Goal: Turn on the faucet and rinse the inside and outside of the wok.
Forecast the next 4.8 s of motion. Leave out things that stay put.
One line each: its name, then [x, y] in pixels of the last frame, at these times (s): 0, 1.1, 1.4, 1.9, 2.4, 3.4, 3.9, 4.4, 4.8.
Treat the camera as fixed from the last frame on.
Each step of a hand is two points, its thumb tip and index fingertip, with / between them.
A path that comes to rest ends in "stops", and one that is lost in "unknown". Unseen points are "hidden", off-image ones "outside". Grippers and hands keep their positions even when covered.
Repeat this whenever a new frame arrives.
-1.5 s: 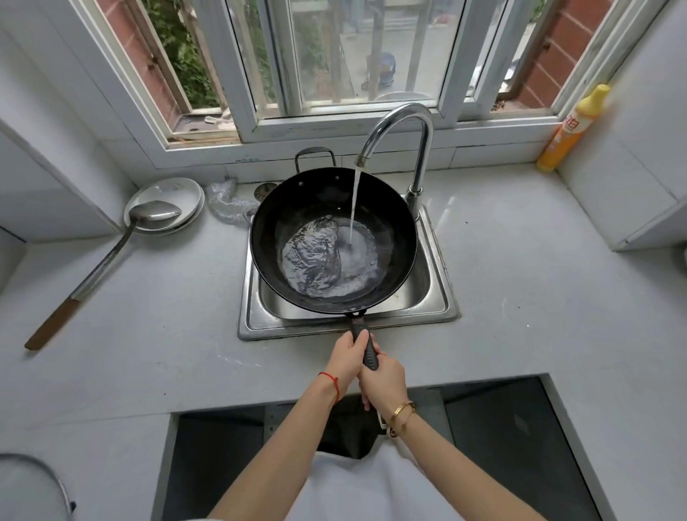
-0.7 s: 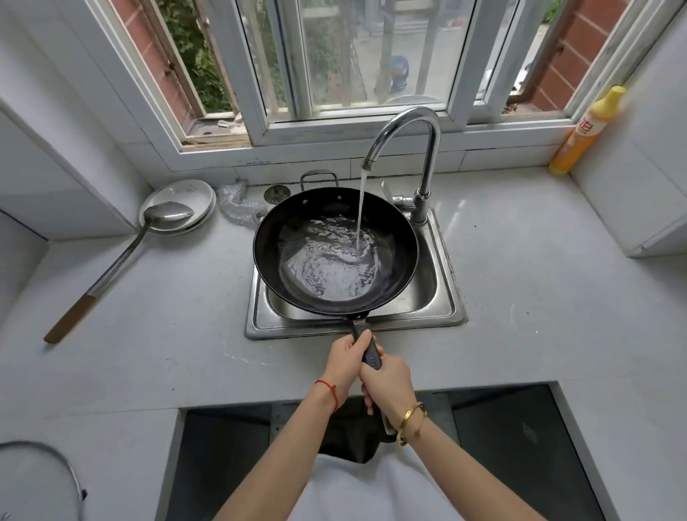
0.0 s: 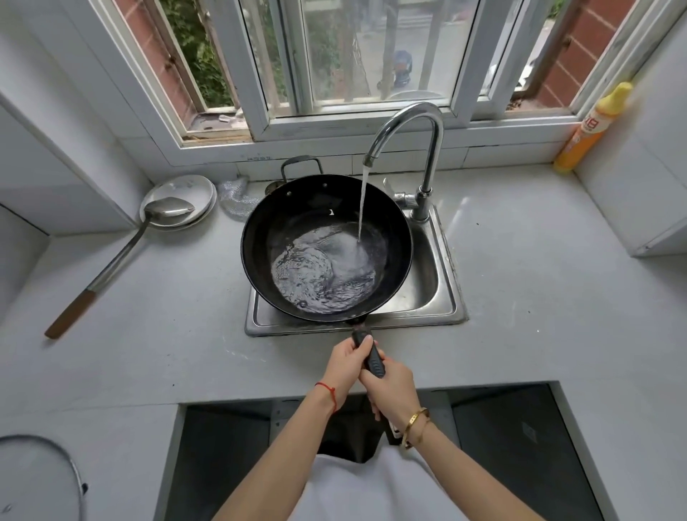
black wok with long handle: [326, 248] [337, 240] [326, 245] [339, 248] [322, 245] [312, 228] [304, 212] [303, 215] [304, 220]
left hand: [373, 338]/[377, 347] [374, 329]/[382, 339] [370, 330]/[374, 339] [369, 324]/[377, 336] [367, 333]/[370, 342] [351, 325]/[336, 342] [344, 314]/[332, 326] [341, 313]/[329, 318] [342, 313]/[354, 320]
right hand: [360, 366]/[361, 374] [363, 361]/[363, 367] [357, 363]/[358, 369] [357, 360]/[356, 368] [353, 363]/[355, 371] [333, 360]/[349, 370] [326, 348]/[345, 360] [322, 341]/[341, 357] [322, 352]/[347, 363]

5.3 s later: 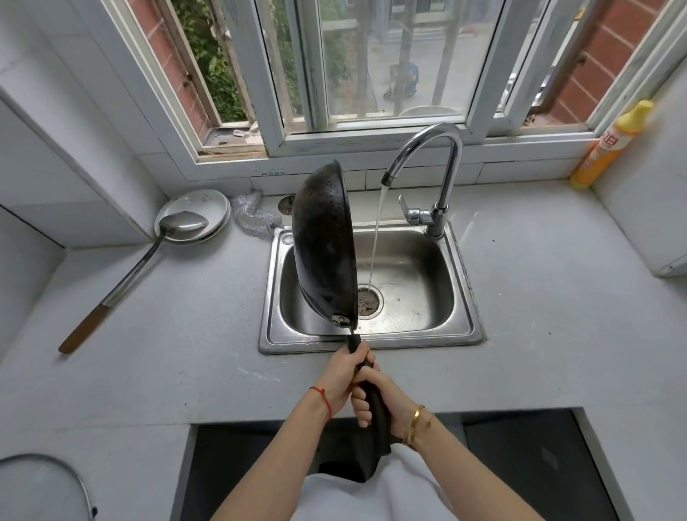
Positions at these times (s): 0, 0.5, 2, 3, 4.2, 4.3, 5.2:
black wok with long handle: [325, 245] [337, 252] [369, 233] [363, 237] [379, 248] stops
left hand: [368, 344]/[369, 359] [375, 349]/[373, 362] [397, 320]/[389, 325] [385, 326]/[379, 331] [399, 340]/[391, 346] stops
right hand: [349, 379]/[363, 397] [355, 377]/[358, 391] [369, 349]/[376, 363] [361, 357]/[367, 370] [371, 370]/[381, 384] stops

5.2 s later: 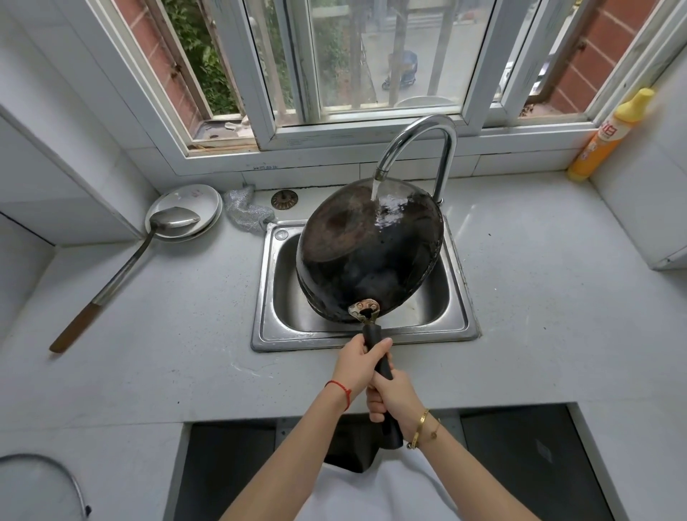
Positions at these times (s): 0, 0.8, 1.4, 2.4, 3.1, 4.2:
black wok with long handle: [369, 248] [351, 232] [346, 234] [359, 232] [362, 245] [355, 249]
left hand: [390, 340]/[383, 345] [377, 321]/[373, 328] [372, 320]/[368, 328] [384, 318]/[379, 325] [389, 333]/[382, 340] [384, 336]/[380, 343]
right hand: [363, 370]/[372, 385] [351, 350]/[358, 365] [348, 350]/[355, 365] [358, 349]/[364, 361] [360, 363]/[372, 377] [358, 369]/[368, 382]

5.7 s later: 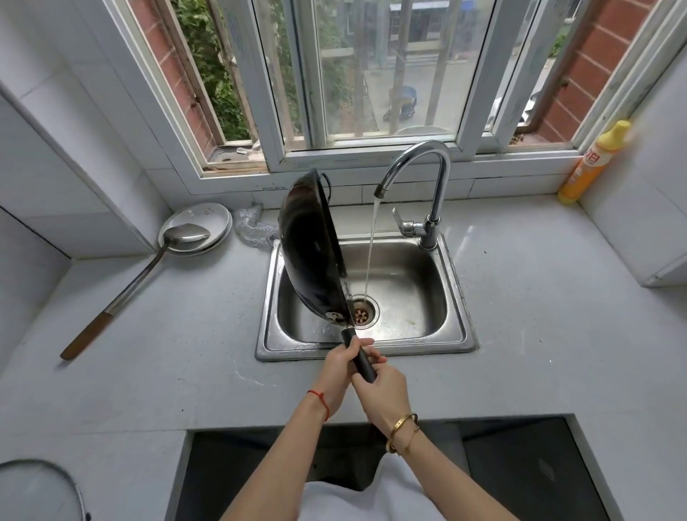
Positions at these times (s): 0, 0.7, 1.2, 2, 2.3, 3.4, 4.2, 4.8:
black wok with long handle: [315, 249] [348, 252] [350, 261] [344, 278] stops
left hand: [360, 338]/[375, 344] [390, 350]/[391, 341] [383, 361]/[388, 349] [364, 379]/[371, 372] [364, 381]/[371, 374] [362, 383]/[370, 374] [360, 383]/[369, 375] [362, 375]/[373, 378]
right hand: [353, 372]/[353, 369] [373, 370]/[379, 368] [368, 375]/[374, 380] [348, 396]/[360, 396] [351, 391]/[365, 401] [419, 223]/[390, 227] [394, 298]/[383, 304] [349, 404]/[348, 406]

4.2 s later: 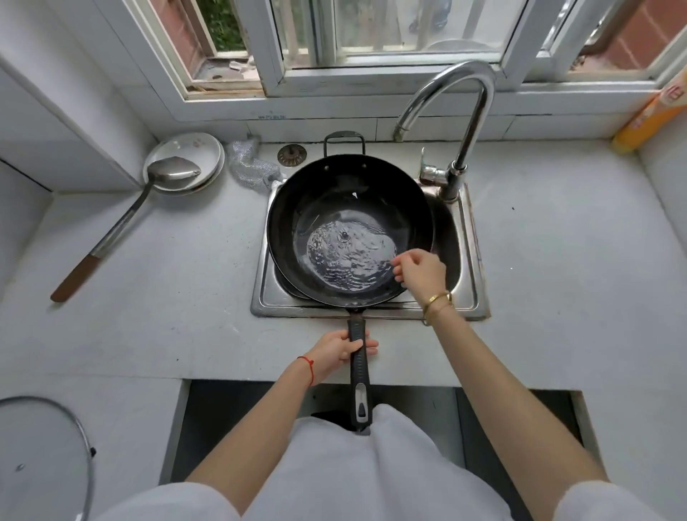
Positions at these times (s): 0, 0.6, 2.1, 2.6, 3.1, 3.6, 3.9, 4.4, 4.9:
black wok with long handle: [351, 231] [348, 233] [335, 226] [333, 224] [316, 198] [303, 154] [322, 165] [329, 183] [330, 180]
left hand: [359, 346]/[369, 338] [361, 338]/[373, 343] [384, 336]/[386, 336] [377, 337]/[373, 332] [362, 321]/[357, 333] [348, 297]/[342, 318] [352, 307]/[343, 324] [358, 315]/[349, 332] [362, 314]/[351, 328]
right hand: [403, 260]/[390, 266] [345, 367]/[345, 368] [362, 356]/[365, 371] [354, 359]/[355, 369] [333, 357]/[344, 363] [309, 339]/[341, 363] [308, 338]/[343, 366] [313, 349]/[347, 375] [313, 344]/[347, 370]

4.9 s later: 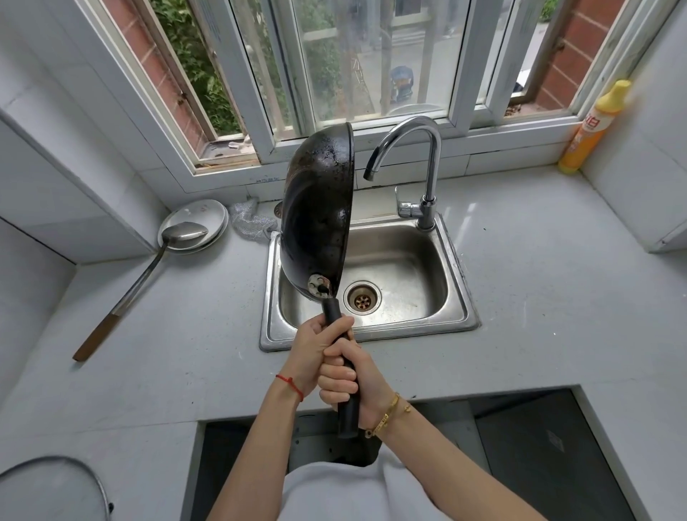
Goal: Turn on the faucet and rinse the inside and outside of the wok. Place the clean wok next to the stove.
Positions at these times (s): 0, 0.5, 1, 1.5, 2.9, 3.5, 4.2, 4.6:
black wok with long handle: [317, 212] [316, 216] [305, 219] [282, 224] [290, 291] [285, 367] [457, 382] [600, 374]
left hand: [357, 320]/[349, 335] [355, 322]/[348, 336] [353, 322]/[347, 338] [340, 327]/[353, 318] [339, 390]/[351, 378] [320, 501]/[337, 485] outside outside
right hand: [317, 352]/[348, 369] [318, 353]/[348, 372] [319, 359]/[348, 373] [333, 371]/[336, 381] [320, 429]/[326, 444] outside outside outside

